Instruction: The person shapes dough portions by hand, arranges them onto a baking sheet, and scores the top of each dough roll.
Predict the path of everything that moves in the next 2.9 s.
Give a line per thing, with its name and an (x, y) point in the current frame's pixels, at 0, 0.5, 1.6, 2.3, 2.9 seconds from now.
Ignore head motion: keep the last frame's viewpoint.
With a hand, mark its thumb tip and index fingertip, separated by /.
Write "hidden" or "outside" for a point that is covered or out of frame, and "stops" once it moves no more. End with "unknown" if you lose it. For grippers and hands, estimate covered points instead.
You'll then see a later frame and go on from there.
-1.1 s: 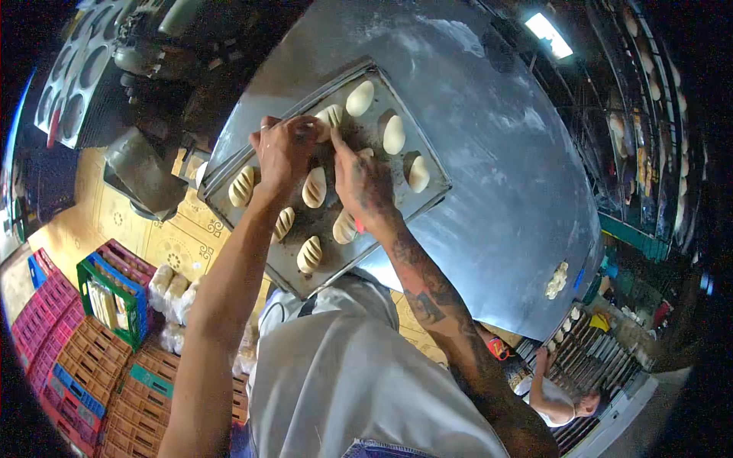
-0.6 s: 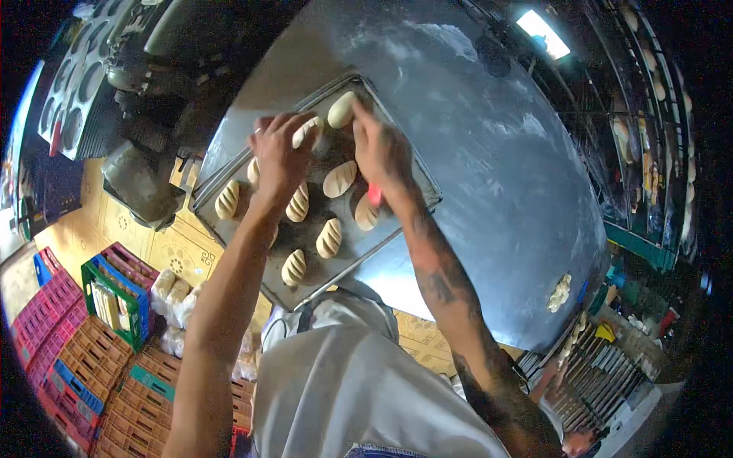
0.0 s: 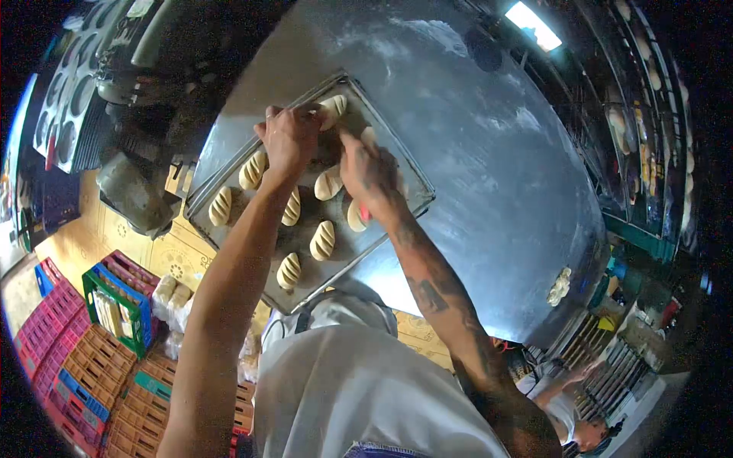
red-handled scoring knife: (363, 204) (397, 223) (430, 252) (442, 248) (451, 245)
left hand: (318, 119)/(315, 109) (323, 129)/(319, 114) (356, 165)/(353, 155) (395, 202)/(390, 193) (353, 221)/(348, 210)
right hand: (340, 133)/(338, 108) (378, 166)/(373, 144) (404, 199)/(392, 178) (418, 209)/(412, 185) (448, 205)/(455, 183)

